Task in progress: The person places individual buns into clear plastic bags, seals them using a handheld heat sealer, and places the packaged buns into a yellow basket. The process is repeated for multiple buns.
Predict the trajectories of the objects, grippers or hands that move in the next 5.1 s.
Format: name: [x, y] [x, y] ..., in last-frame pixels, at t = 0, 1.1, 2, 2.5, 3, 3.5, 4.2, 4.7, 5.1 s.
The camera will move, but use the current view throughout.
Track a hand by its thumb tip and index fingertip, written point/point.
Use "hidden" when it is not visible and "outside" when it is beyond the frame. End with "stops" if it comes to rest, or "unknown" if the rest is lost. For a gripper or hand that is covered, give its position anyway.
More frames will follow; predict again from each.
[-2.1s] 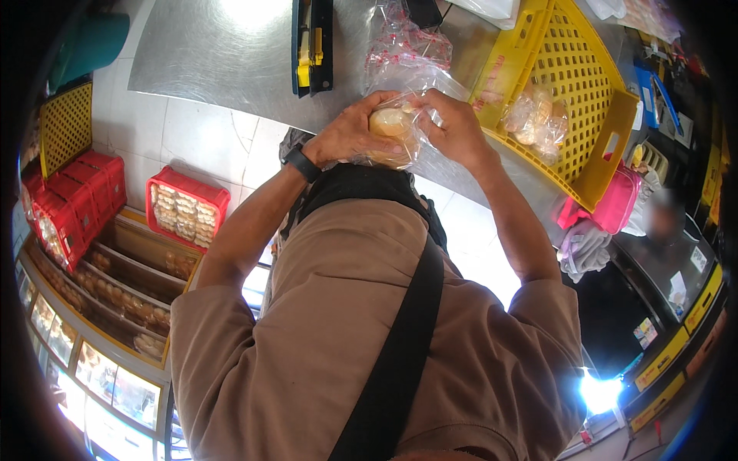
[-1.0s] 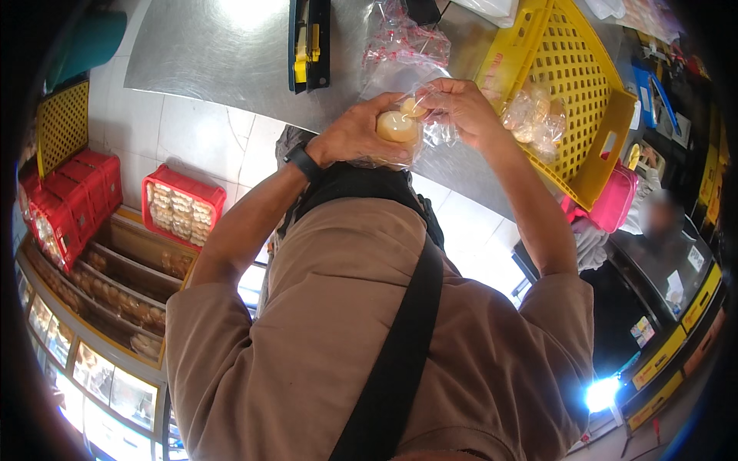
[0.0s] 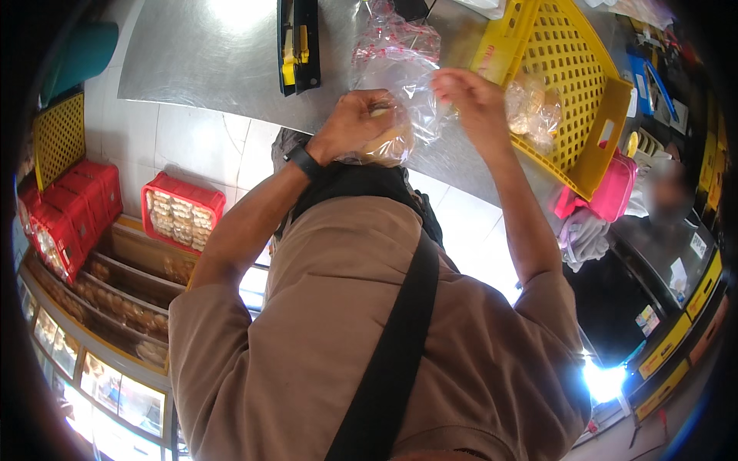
bun in clear plastic bag: [389, 134] [371, 172] [383, 86] [443, 115] [407, 150] [335, 213] [250, 59] [220, 98] [395, 139]
left hand: [399, 119]/[396, 111] [382, 182]/[395, 165] [355, 21]/[402, 20] [454, 56]/[487, 75] [482, 120]/[478, 152] [384, 221]/[376, 205] [274, 103]/[285, 63] [240, 122]/[238, 92] [414, 203]/[463, 120]
right hand: [443, 90]/[441, 79] [371, 163]/[363, 138] [426, 174]/[492, 108] [484, 152]/[481, 117] [475, 176]/[468, 156] [395, 204]/[388, 181] [309, 76]/[307, 78] [321, 92]/[325, 77] [411, 159]/[390, 120]

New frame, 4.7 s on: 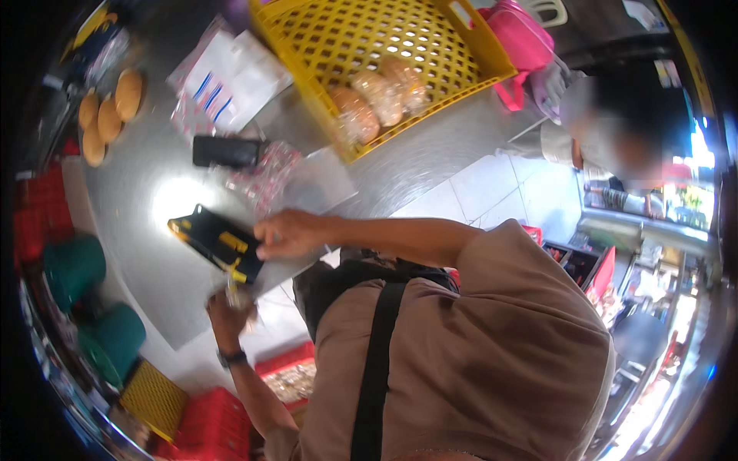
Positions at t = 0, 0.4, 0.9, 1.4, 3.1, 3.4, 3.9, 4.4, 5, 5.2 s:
bun in clear plastic bag: [234, 302] [341, 237] [424, 73] stops
clear plastic bag: hidden hidden hidden hidden [319, 181] [322, 181] [316, 190] [294, 193] [319, 217] [259, 242]
left hand: [256, 307]/[237, 292] [363, 270]/[316, 209] [379, 260]/[368, 230] [376, 248]/[367, 224] [316, 200]/[310, 198] [318, 208]/[313, 206] [320, 219]/[314, 209] [260, 216]/[259, 217] [291, 224]/[288, 217] [223, 241]/[225, 241]
right hand: [266, 258]/[262, 244] [331, 253]/[307, 237] [407, 84]/[427, 58] [419, 97]/[447, 68] [334, 196]/[334, 172] [331, 195]/[332, 170] [327, 205]/[321, 191] [322, 205]/[304, 184] [324, 190]/[322, 189] [244, 199]/[255, 200]

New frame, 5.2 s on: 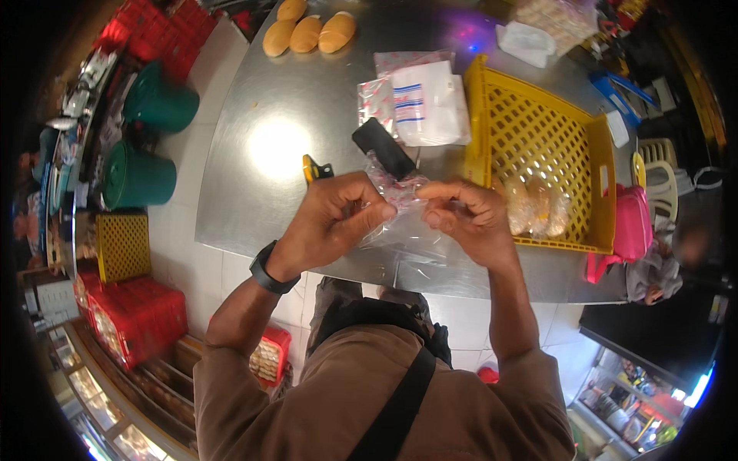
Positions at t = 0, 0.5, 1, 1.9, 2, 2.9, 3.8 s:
ridged golden bun: [337, 32] [337, 32] [337, 32] [336, 31] [337, 32] [335, 53] [330, 52]
clear plastic bag: [409, 240] [292, 120] [292, 104] [350, 43] [348, 44] [343, 65] [349, 72]
left hand: [386, 215]/[383, 216] [254, 73]/[266, 92] [285, 69]/[296, 76] [338, 54]/[334, 54] [337, 55]/[333, 54] [326, 73]/[322, 72] [325, 72]/[321, 71]
right hand: [429, 204]/[429, 210] [314, 83]/[309, 94] [342, 52]/[334, 61] [349, 18]/[353, 19] [345, 18]/[347, 20] [340, 20]/[344, 16] [343, 31]/[347, 34]

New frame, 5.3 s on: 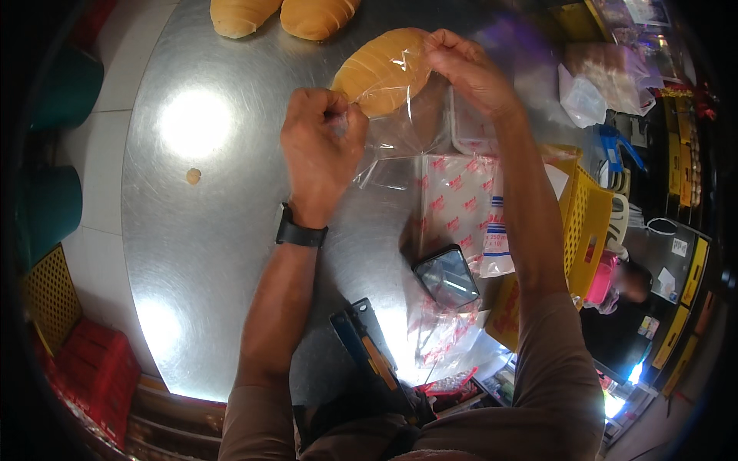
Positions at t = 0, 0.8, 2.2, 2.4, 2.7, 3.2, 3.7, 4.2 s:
ridged golden bun: [383, 73] [505, 253] [442, 445] [446, 443] [455, 455] [472, 456] [461, 454] [477, 446]
clear plastic bag: [398, 127] [505, 274] [439, 445] [441, 444] [449, 445] [471, 455] [468, 452] [481, 445]
left hand: [355, 108]/[345, 102] [491, 334]/[490, 316] outside/[416, 457] [404, 453]/[399, 448] [438, 432]/[422, 428] [473, 459]/[472, 432] outside/[464, 446] [486, 453]/[484, 443]
right hand: [440, 48]/[432, 56] [508, 231]/[495, 207] [433, 437]/[412, 438] [444, 440]/[417, 446] [449, 457]/[428, 457] outside/[465, 458] [501, 439]/[503, 423] [493, 441]/[494, 434]

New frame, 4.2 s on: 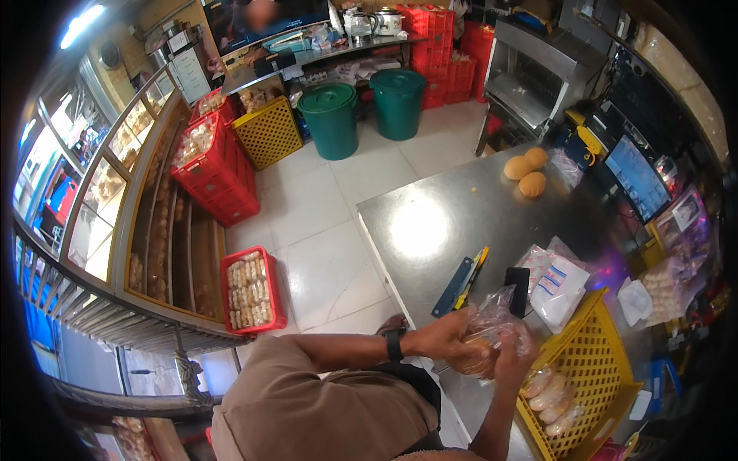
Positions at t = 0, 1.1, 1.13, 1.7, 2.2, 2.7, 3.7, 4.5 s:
ridged golden bun: [475, 355] [488, 350] [484, 350] [490, 344] [409, 375] [430, 285] [517, 329] [574, 425]
clear plastic bag: [482, 348] [486, 343] [483, 343] [487, 337] [413, 375] [434, 296] [520, 334] [575, 424]
left hand: [485, 348]/[492, 332] [487, 299]/[508, 322] [485, 296]/[508, 321] [484, 297]/[505, 315] [465, 358]/[464, 387] [433, 322]/[450, 302] [493, 318]/[507, 293] [481, 351]/[490, 344]
right hand: [500, 332]/[503, 327] [485, 357]/[515, 330] [491, 355]/[513, 331] [486, 354]/[503, 329] [452, 366]/[450, 357] [456, 318]/[459, 323] [482, 337]/[488, 323] [544, 431]/[548, 430]

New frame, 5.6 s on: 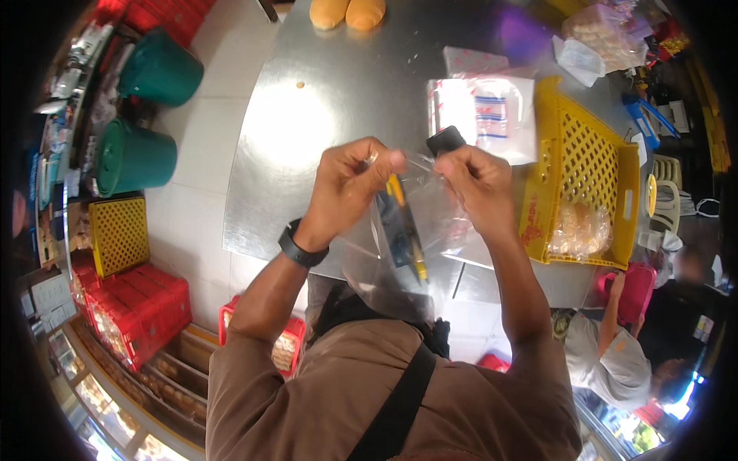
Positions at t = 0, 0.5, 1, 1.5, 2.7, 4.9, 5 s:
ridged golden bun: [366, 12] [366, 12] [366, 12] [366, 12] [372, 11] [394, 68] [410, 98]
clear plastic bag: [398, 236] [326, 151] [352, 133] [329, 113] [375, 46] [392, 106] [416, 132]
left hand: [399, 159]/[401, 172] [322, 111]/[327, 118] [348, 107]/[353, 102] [314, 86]/[317, 101] [364, 34]/[360, 31] [366, 43]/[366, 55] [374, 64]/[374, 81]
right hand: [444, 157]/[437, 165] [356, 113]/[358, 112] [362, 108]/[366, 117] [379, 81]/[376, 88] outside [425, 94]/[419, 85] [424, 122]/[422, 102]

